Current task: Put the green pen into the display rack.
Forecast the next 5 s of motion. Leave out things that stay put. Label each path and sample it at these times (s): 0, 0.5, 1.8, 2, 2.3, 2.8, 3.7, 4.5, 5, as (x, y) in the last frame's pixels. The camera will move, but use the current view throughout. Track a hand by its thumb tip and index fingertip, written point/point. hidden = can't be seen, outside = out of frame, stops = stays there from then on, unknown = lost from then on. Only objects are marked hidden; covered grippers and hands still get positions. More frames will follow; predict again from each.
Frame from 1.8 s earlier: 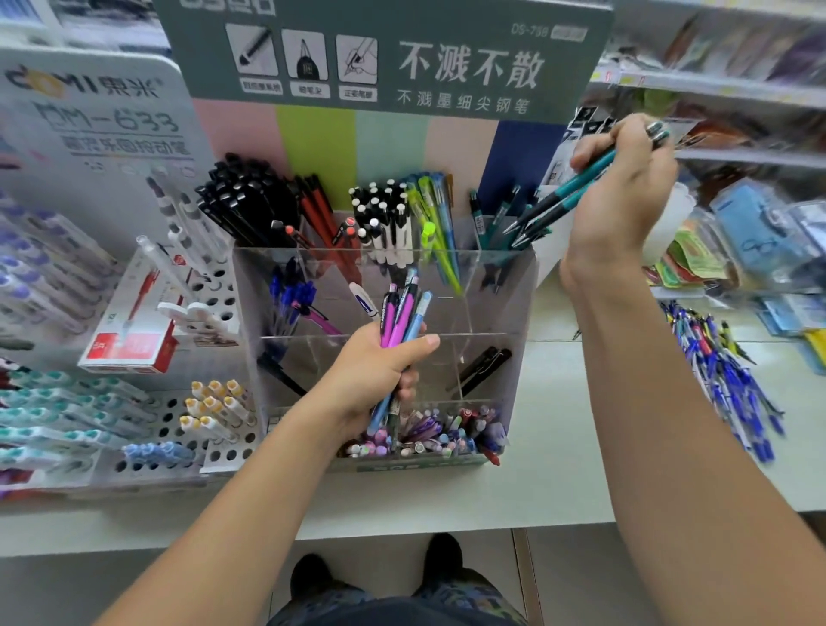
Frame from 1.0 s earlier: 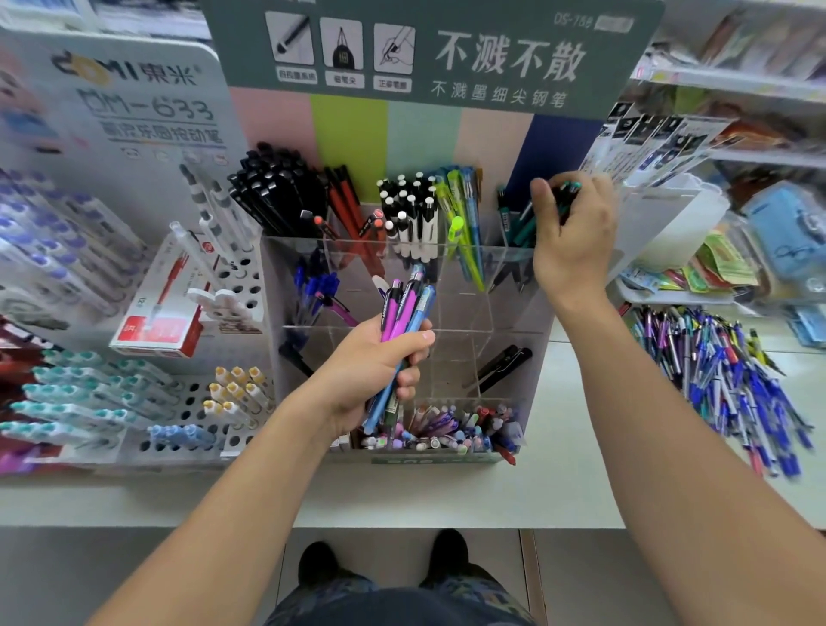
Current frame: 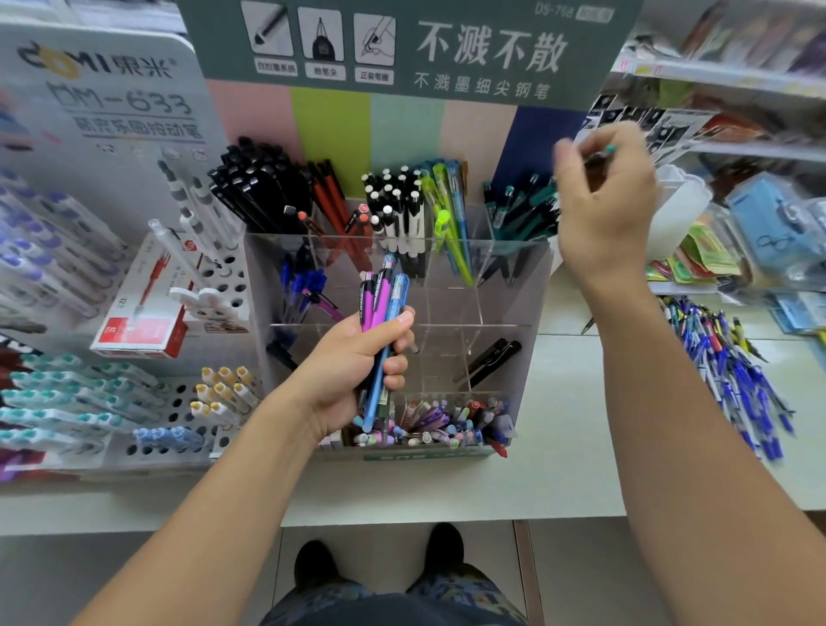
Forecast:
teal and black pens: (542, 200) (514, 214) stops
bunch of purple, blue and black pens: (378, 336) (360, 334) (287, 361) (286, 367) (285, 372) (350, 359) (375, 338) (380, 321) (368, 316)
pair of purple pens: (376, 307) (357, 305) (363, 282) (359, 272) (318, 299) (355, 314) stops
pair of light blue pens: (385, 348) (364, 346) (273, 368) (274, 369) (276, 373) (348, 353) (462, 289) (482, 175) (465, 219)
dark green pen: hidden hidden hidden hidden hidden hidden (387, 309) (398, 307) (399, 289)
clear pen with black cap: hidden hidden hidden hidden hidden hidden hidden (369, 295) (354, 301)
left hand: (416, 313)/(418, 314) (398, 311)/(400, 308) (305, 336)/(317, 337) (307, 350)/(314, 350) (305, 355)/(308, 346) (381, 356)/(368, 344) (389, 295)/(401, 323) (408, 299)/(406, 300) (413, 301)/(397, 280)
right hand: (564, 142)/(573, 155) (526, 196)/(532, 172) (398, 248)/(390, 245) (366, 252)/(362, 250) (329, 287)/(319, 272) (365, 320)/(377, 322) (495, 255)/(488, 254) (498, 117)/(499, 101) (465, 180)/(468, 170)

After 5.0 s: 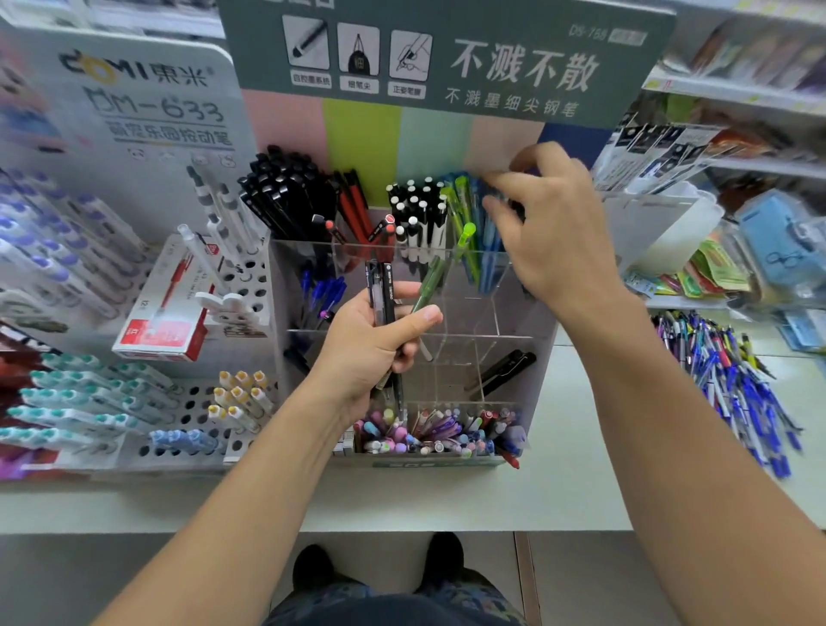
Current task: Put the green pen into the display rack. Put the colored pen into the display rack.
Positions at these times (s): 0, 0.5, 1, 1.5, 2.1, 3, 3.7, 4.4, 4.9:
bunch of purple, blue and black pens: (390, 325) (388, 333) (346, 322) (393, 321) hidden hidden hidden hidden hidden
dark green pen: (421, 299) (550, 224) (504, 247) (495, 215) hidden hidden hidden hidden hidden
black pen: (390, 329) (389, 333) (348, 325) (394, 325) (444, 233) hidden hidden hidden hidden
clear pen with black cap: (376, 310) (382, 307) (341, 302) (392, 295) (326, 253) (418, 304) (447, 324) (480, 321) (480, 321)
left hand: (435, 312)/(419, 291) (403, 288)/(428, 309) (356, 291)/(366, 284) (392, 307)/(420, 292) (316, 275)/(328, 261) (403, 332)/(395, 305) (345, 320)/(347, 314) (445, 348)/(450, 332) (643, 429)/(630, 421)
right hand: (490, 194)/(492, 183) (599, 190)/(584, 182) (555, 213)/(556, 193) (494, 200)/(485, 183) (474, 197)/(473, 190) (402, 279)/(409, 291) (472, 308)/(480, 281) (516, 315)/(523, 287) (674, 429)/(677, 426)

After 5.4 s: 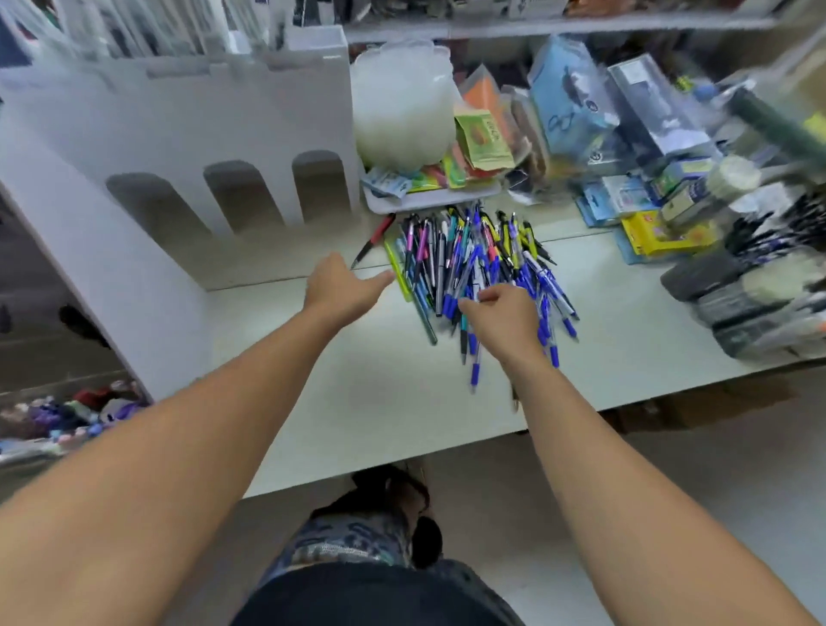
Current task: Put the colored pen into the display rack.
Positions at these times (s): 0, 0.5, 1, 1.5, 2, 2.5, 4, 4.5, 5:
bunch of assorted colored pens: (413, 265) (421, 268) (397, 278) (370, 276) (368, 292) (409, 295) (391, 321) (307, 360) (334, 324)
pair of teal and black pens: hidden hidden hidden hidden hidden hidden hidden (317, 341) (344, 307)
dark teal capped pen: hidden hidden hidden hidden hidden (347, 305) (347, 305) (351, 313) (340, 288)
left hand: (394, 270)/(338, 264) (460, 267)/(404, 265) (419, 289)/(409, 288) (394, 279)/(389, 277) (387, 317)/(377, 304) (422, 323)/(410, 300) (416, 344)/(404, 320) (341, 365)/(337, 351) (360, 334)/(371, 312)
right hand: (463, 300)/(477, 309) (461, 281)/(472, 286) (455, 269)/(465, 270) (412, 358)/(423, 353) (421, 268)/(427, 274) (431, 252)/(426, 248) (379, 237)/(366, 266) (352, 321)/(376, 324) (333, 278)/(339, 287)

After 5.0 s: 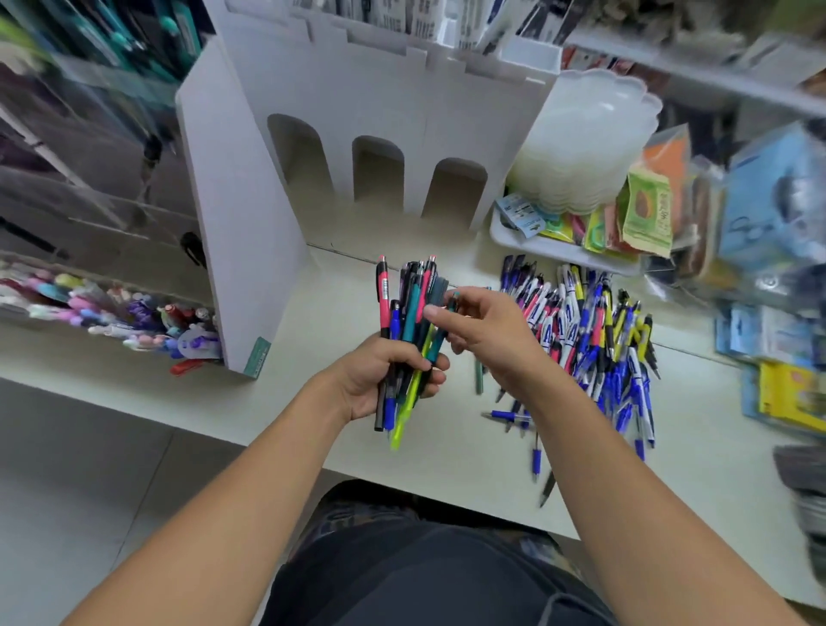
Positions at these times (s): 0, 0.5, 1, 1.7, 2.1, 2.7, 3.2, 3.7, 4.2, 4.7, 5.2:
bunch of assorted colored pens: (407, 348) (346, 401) (175, 353) outside outside outside outside outside outside outside outside
pair of teal and black pens: (423, 336) (371, 380) (212, 327) (55, 226) outside outside (163, 26) (155, 37) stops
dark teal capped pen: (430, 323) (373, 380) (231, 316) outside outside outside outside outside outside outside outside
left hand: (426, 369)/(447, 352) (388, 421)/(388, 405) (229, 379)/(232, 354) (14, 214)/(73, 228) (28, 200)/(23, 208) outside outside outside outside outside outside
right hand: (427, 306)/(428, 314) (390, 346)/(382, 334) (167, 298)/(202, 314) (49, 189)/(21, 171) outside outside outside outside outside (39, 168)/(27, 124) (35, 110)/(69, 105)

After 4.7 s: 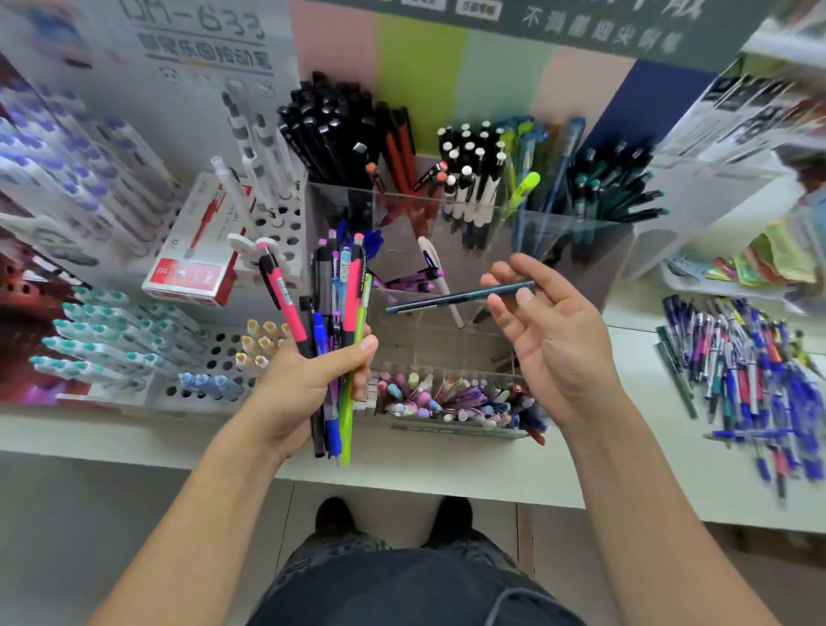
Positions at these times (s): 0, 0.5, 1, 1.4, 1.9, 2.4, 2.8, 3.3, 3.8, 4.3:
bunch of assorted colored pens: (330, 346) (368, 346) (368, 342) (415, 349) (423, 352) (428, 319) (429, 321) (429, 335) (425, 349) (421, 339)
dark teal capped pen: (461, 297) (575, 283) (623, 267) (584, 288) (582, 296) (615, 158) (567, 170) hidden hidden hidden
lime green pen: (352, 368) (387, 374) (385, 373) (427, 381) (437, 381) (444, 351) (445, 352) (451, 362) (547, 284) (574, 153)
left hand: (381, 347)/(374, 338) (412, 351)/(410, 350) (421, 352)/(414, 349) (467, 360)/(461, 366) (475, 355)/(475, 357) (483, 321)/(486, 311) (477, 326)/(494, 301) (481, 342)/(487, 339) (473, 340)/(463, 345) (469, 329)/(488, 323)
right hand: (520, 295)/(513, 264) (626, 263)/(630, 255) (683, 229)/(680, 226) (592, 268)/(599, 266) (592, 279)/(593, 275) (665, 118)/(656, 104) (588, 128)/(557, 98) (571, 167)/(567, 131) (590, 240)/(571, 246) (591, 100)/(596, 61)

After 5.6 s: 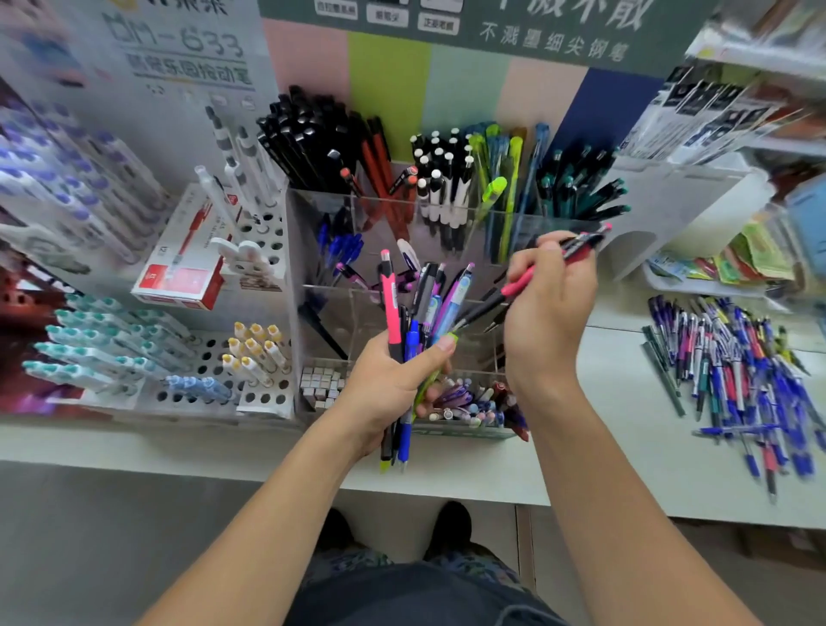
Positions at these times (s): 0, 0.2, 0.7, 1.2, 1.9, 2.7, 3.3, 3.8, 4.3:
bunch of assorted colored pens: (408, 355) (401, 354) (388, 361) (379, 356) (373, 367) (402, 371) (301, 371) (342, 371) (409, 365)
pink and black pens: (523, 284) (512, 305) (489, 313) (497, 320) (579, 266) (548, 275) stops
pair of purple pens: (439, 310) (434, 308) (421, 304) (408, 301) (405, 305) (461, 329) (427, 230) (389, 274) (389, 274)
light blue pen: (449, 316) (425, 330) (419, 334) (406, 317) (393, 318) (442, 337) (317, 324) (376, 326) (454, 318)
left hand: (455, 341)/(443, 358) (431, 367)/(420, 351) (422, 370)/(411, 363) (427, 349)/(421, 334) (413, 369)/(424, 341) (446, 386)/(461, 374) (355, 360)/(346, 342) (376, 367)/(385, 354) (440, 323)/(427, 338)
right hand: (547, 247)/(534, 250) (482, 269)/(478, 289) (460, 281)/(451, 303) (480, 283)/(469, 303) (565, 234)/(557, 264) (480, 305)/(468, 282) (434, 216)/(432, 208) (398, 273)/(401, 283) (455, 287)/(458, 327)

